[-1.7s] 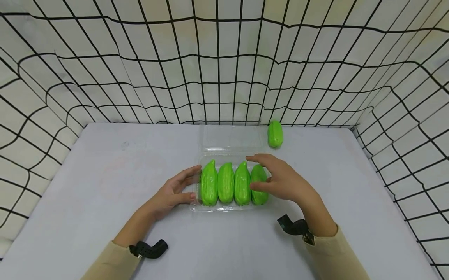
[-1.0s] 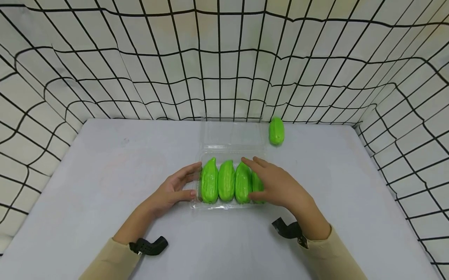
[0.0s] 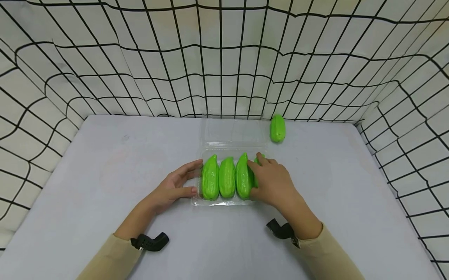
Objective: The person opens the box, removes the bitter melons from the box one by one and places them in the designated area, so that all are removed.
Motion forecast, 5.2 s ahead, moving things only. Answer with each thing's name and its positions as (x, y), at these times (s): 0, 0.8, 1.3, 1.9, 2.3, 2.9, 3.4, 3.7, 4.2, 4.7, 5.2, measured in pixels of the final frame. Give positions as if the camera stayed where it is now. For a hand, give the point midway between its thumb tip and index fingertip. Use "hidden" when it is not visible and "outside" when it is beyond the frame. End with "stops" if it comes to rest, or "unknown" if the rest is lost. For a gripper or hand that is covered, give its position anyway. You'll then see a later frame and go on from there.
green bitter melon: (259, 176) (266, 167) (266, 162) (272, 156) (277, 153) (283, 148) (290, 143) (295, 141) (297, 140) (299, 138) (300, 136)
right hand: (241, 175) (250, 163) (253, 156) (257, 153) (262, 148) (268, 144) (276, 140) (282, 138) (283, 136) (286, 134) (288, 133)

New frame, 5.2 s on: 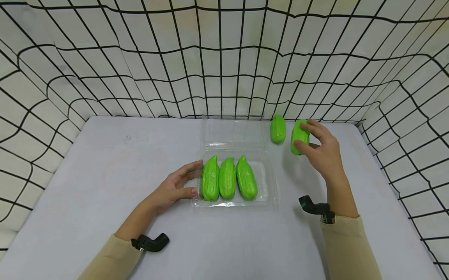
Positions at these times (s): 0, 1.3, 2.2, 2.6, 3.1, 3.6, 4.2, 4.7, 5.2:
green bitter melon: (300, 137) (301, 140) (299, 138) (301, 130) (298, 125) (296, 126) (294, 128) stops
right hand: (288, 134) (289, 135) (289, 132) (291, 124) (287, 118) (284, 120) (283, 122) (281, 125) (280, 126)

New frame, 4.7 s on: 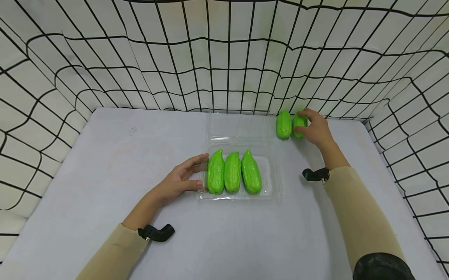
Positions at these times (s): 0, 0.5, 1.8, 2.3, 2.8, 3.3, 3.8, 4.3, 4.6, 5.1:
right hand: (288, 121) (286, 121) (288, 119) (277, 125) (268, 129) (258, 139) (246, 152) (240, 159) (238, 162) (238, 163)

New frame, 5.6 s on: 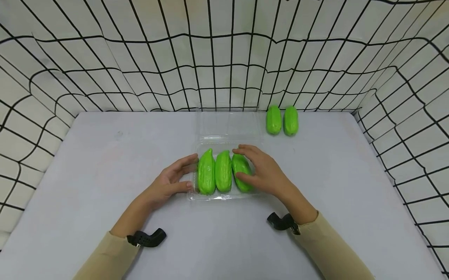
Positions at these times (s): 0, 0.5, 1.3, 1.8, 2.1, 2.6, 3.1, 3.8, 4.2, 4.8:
green bitter melon: (242, 172) (242, 171) (242, 169) (242, 169) (243, 168) (243, 166) (247, 161) (255, 153) (262, 149) (278, 143)
right hand: (226, 163) (224, 169) (225, 170) (225, 169) (225, 168) (227, 165) (231, 161) (240, 153) (246, 149) (263, 140)

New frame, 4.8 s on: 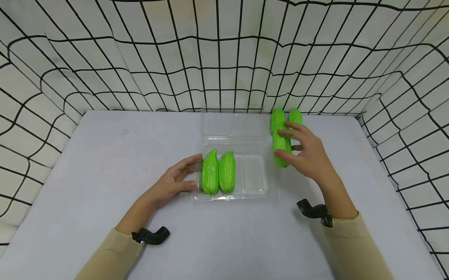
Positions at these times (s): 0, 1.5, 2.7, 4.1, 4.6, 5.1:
green bitter melon: (282, 145) (309, 127) (313, 124) stops
right hand: (267, 142) (293, 123) (298, 118) stops

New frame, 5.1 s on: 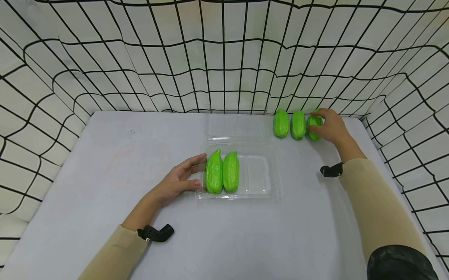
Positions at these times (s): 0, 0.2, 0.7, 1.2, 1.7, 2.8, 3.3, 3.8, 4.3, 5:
green bitter melon: (231, 172) (231, 172) (231, 172) (231, 172) (231, 172) (231, 172) (231, 173) (233, 171) (235, 170) (243, 164)

